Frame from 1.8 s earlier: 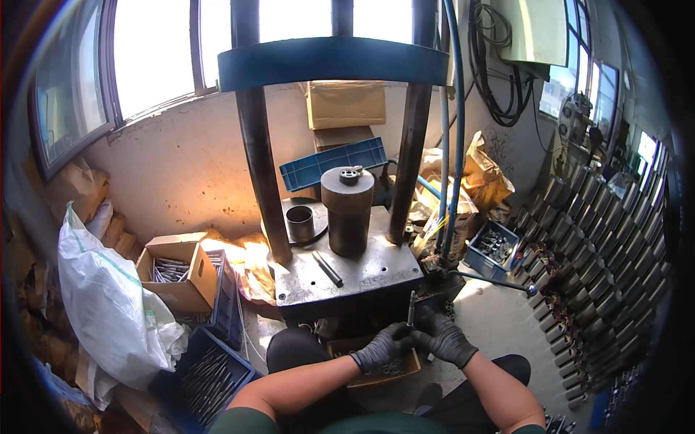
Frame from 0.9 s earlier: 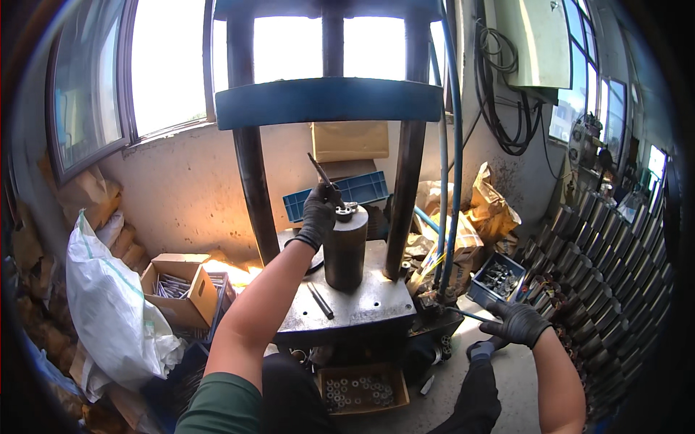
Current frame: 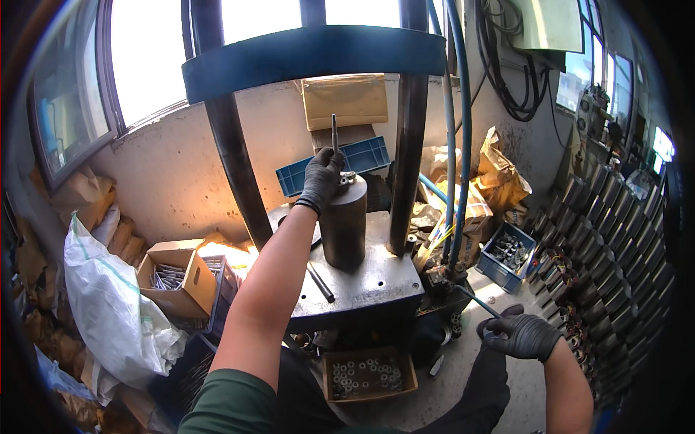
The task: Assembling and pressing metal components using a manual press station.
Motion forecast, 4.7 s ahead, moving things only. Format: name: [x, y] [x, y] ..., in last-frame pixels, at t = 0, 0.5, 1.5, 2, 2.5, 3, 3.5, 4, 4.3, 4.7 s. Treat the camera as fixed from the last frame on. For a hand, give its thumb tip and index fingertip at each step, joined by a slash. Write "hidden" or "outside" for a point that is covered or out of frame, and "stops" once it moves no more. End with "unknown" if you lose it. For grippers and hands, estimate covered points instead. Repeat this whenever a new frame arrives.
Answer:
stepped steel shaft: [336, 144] [345, 139] [345, 136] [343, 138] [345, 136] [353, 141] [339, 143] stops
press lever with ball knob: [485, 307] [488, 322] [487, 321] [488, 321] [491, 322] [501, 318] [491, 315] stops
blue press crossbeam: [317, 52] [317, 52] [317, 52] [323, 82] [326, 91] [337, 99] [324, 101] [325, 105] stops
right hand: [493, 347]/[495, 331] [496, 370]/[499, 363] [501, 363]/[504, 362] [499, 365]/[507, 361] [501, 365]/[507, 362] [510, 358]/[510, 352] [505, 365]/[505, 363] [507, 360]/[506, 356] stops

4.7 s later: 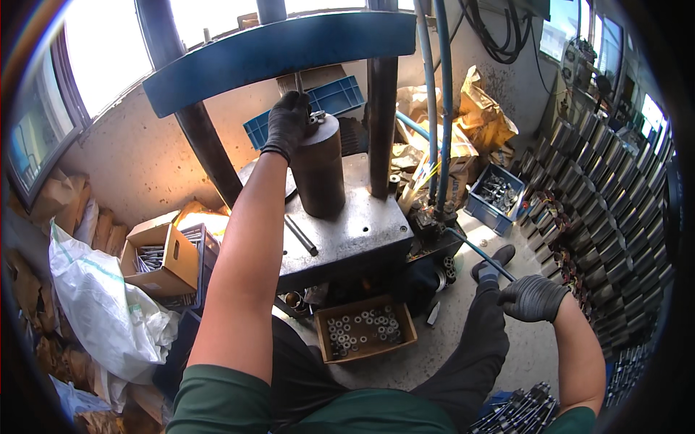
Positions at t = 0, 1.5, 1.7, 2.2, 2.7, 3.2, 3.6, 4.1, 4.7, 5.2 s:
blue press crossbeam: [281, 48] [282, 54] [283, 55] [285, 52] [282, 62] [276, 61] [279, 64] [282, 68] [284, 72] [283, 74]
left hand: [305, 93]/[309, 101] [306, 98]/[310, 103] [309, 97]/[312, 104] [309, 98]/[311, 106] [308, 104]/[311, 107] [305, 100]/[304, 104] [307, 101]/[308, 103] [309, 103]/[308, 103] [315, 119]/[309, 97] [312, 114]/[304, 104]
right hand: [509, 305]/[506, 302] [510, 291]/[504, 280] [510, 287]/[506, 276] [506, 298]/[503, 290] [509, 296]/[503, 288] [504, 313]/[500, 303] [504, 310]/[502, 300] [506, 302]/[501, 293] [507, 300]/[501, 292] [505, 305]/[500, 298]

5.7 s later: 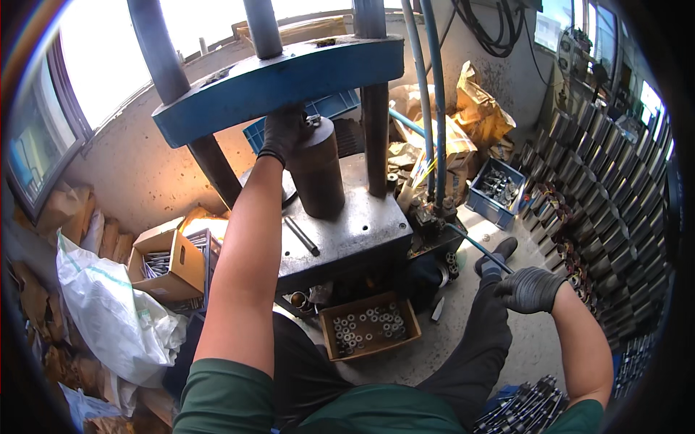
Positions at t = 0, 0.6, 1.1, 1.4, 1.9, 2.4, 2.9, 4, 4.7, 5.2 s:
round rotor core with holes: hidden hidden hidden hidden hidden hidden hidden hidden [393, 303] [329, 239]
press lever with ball knob: [484, 251] [485, 251] [483, 247] [483, 245] [483, 248] [483, 251] [484, 245] [495, 209] [494, 239] [494, 239]
blue press crossbeam: [279, 81] [280, 82] [277, 85] [277, 86] [277, 87] [280, 87] [279, 87] [289, 80] [254, 92] [254, 92]
left hand: [311, 122]/[302, 109] [311, 120]/[300, 110] [309, 119]/[300, 109] [314, 122]/[303, 110] [312, 125]/[305, 108] [312, 127]/[305, 110] [314, 126]/[306, 106] [343, 191]/[340, 176] [396, 305]/[399, 291] [332, 263]/[339, 248]
right hand: [508, 300]/[501, 294] [507, 300]/[502, 293] [507, 296]/[500, 288] [506, 293]/[501, 287] [507, 297]/[500, 291] [507, 297]/[500, 290] [505, 281]/[501, 272] [521, 160]/[521, 152] [393, 328]/[397, 289] [385, 285]/[380, 266]

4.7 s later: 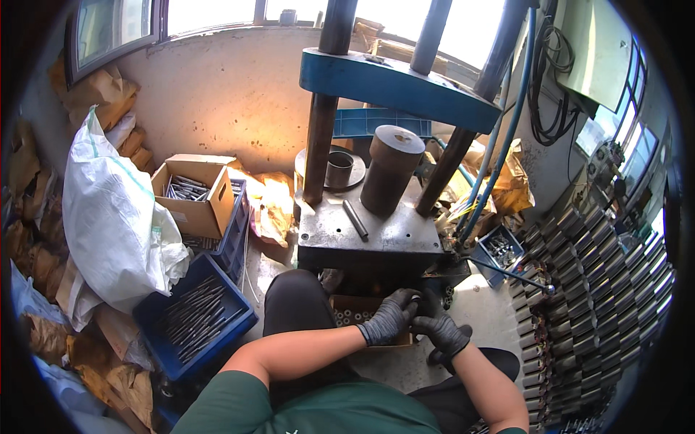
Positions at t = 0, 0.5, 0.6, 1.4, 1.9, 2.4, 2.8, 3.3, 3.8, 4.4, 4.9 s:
stepped steel shaft: hidden hidden hidden hidden hidden hidden hidden [453, 204] [457, 261] [477, 259] hidden
round rotor core with holes: [415, 302] [376, 232] [373, 235] [378, 231] stops
thick steel disc with center hole: [397, 146] [397, 146] [397, 146] [398, 152] [387, 149] [357, 144] [359, 145] [381, 147] [400, 145] stops
left hand: [415, 305]/[420, 294] [369, 253]/[379, 243] [364, 260]/[375, 248] [399, 175]/[394, 148] [393, 180]/[376, 150] [365, 172]/[340, 156] [370, 172]/[346, 157] [384, 175]/[372, 144] [396, 161]/[390, 139] [393, 296]/[404, 286] [350, 342]/[352, 339]
right hand: [413, 320]/[418, 292] [415, 284]/[414, 269] [413, 284]/[412, 269] [424, 241]/[422, 232] [425, 166]/[422, 159] [380, 177]/[372, 176] [388, 187]/[382, 191] [445, 203]/[442, 195] [458, 258]/[454, 255] [467, 261]/[466, 258] [446, 257]/[444, 253]

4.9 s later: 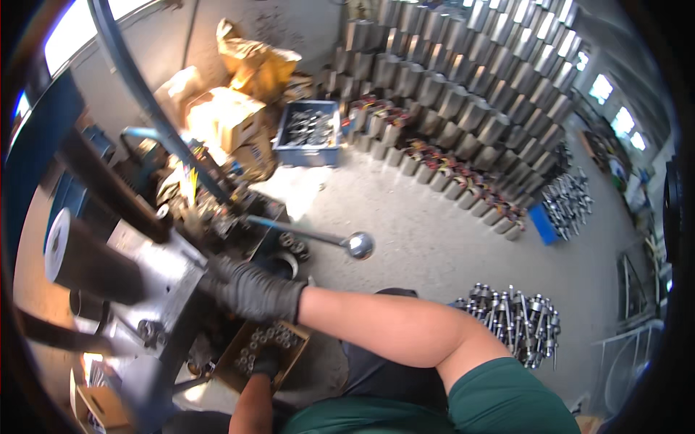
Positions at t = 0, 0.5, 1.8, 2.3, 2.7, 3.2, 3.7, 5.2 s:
stepped steel shaft: hidden hidden [185, 332] [196, 336] [203, 331] [188, 328] [145, 286] [162, 298]
small silver collar: hidden hidden [158, 351] [167, 344] [174, 343] [188, 340] hidden hidden
left hand: [283, 347]/[282, 340] [274, 344]/[272, 337] [171, 333]/[182, 320] [179, 324]/[187, 313] [190, 326]/[192, 311] [196, 326]/[198, 307] [173, 327]/[162, 313] [200, 312]/[187, 294]
right hand: [204, 289]/[203, 276] [199, 284]/[210, 251] [211, 326]/[209, 316] [221, 329]/[216, 319] [228, 324]/[208, 297] [210, 327]/[202, 296] [157, 257]/[157, 253] [158, 241]/[162, 248]

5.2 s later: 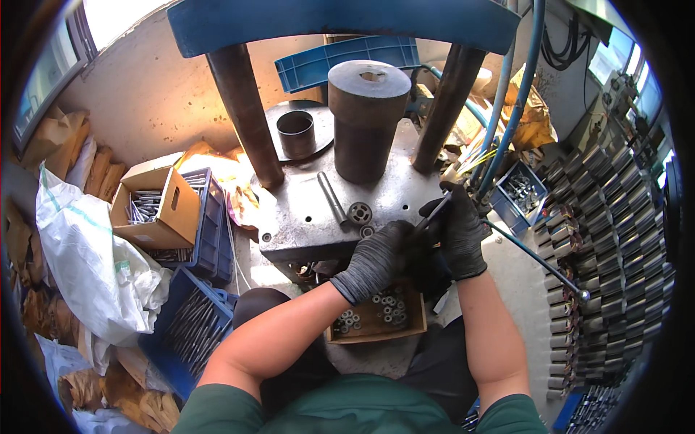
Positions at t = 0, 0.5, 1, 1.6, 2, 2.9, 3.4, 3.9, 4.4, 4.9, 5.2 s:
stepped steel shaft: [430, 217] [431, 236] [444, 192] [380, 202] [297, 191] [292, 198] [292, 198] [292, 198] [299, 189] [331, 218] [416, 268]
round rotor core with holes: [359, 214] [359, 214] [359, 214] [359, 214] [359, 214] [359, 214] [359, 214] [365, 213] [426, 266] [439, 284] [436, 282]
small steel bearing ring: [367, 231] [367, 231] [367, 231] [366, 231] [366, 231] [409, 99] [392, 75] stops
small silver collar: hidden hidden hidden [377, 217] [343, 208] [289, 194] [289, 194] [289, 194] [320, 218] [361, 249] [390, 270]
left hand: [417, 249]/[411, 227] [423, 261]/[428, 254] [387, 217]/[387, 206] [379, 239]/[371, 203] [298, 208]/[294, 186] [366, 223]/[360, 202] [364, 228]/[353, 195] [358, 215]/[349, 191] [306, 189]/[292, 174] [324, 205]/[326, 196] [391, 254]/[402, 251]
right hand: [463, 183]/[441, 185] [454, 198]/[428, 199] [440, 185]/[434, 184] [394, 209]/[390, 203] [361, 245]/[371, 227] [413, 112]/[413, 98] [389, 174]/[392, 157] [365, 216]/[369, 201] [436, 248]/[415, 250] [457, 266]/[433, 260] [456, 267]/[431, 261]

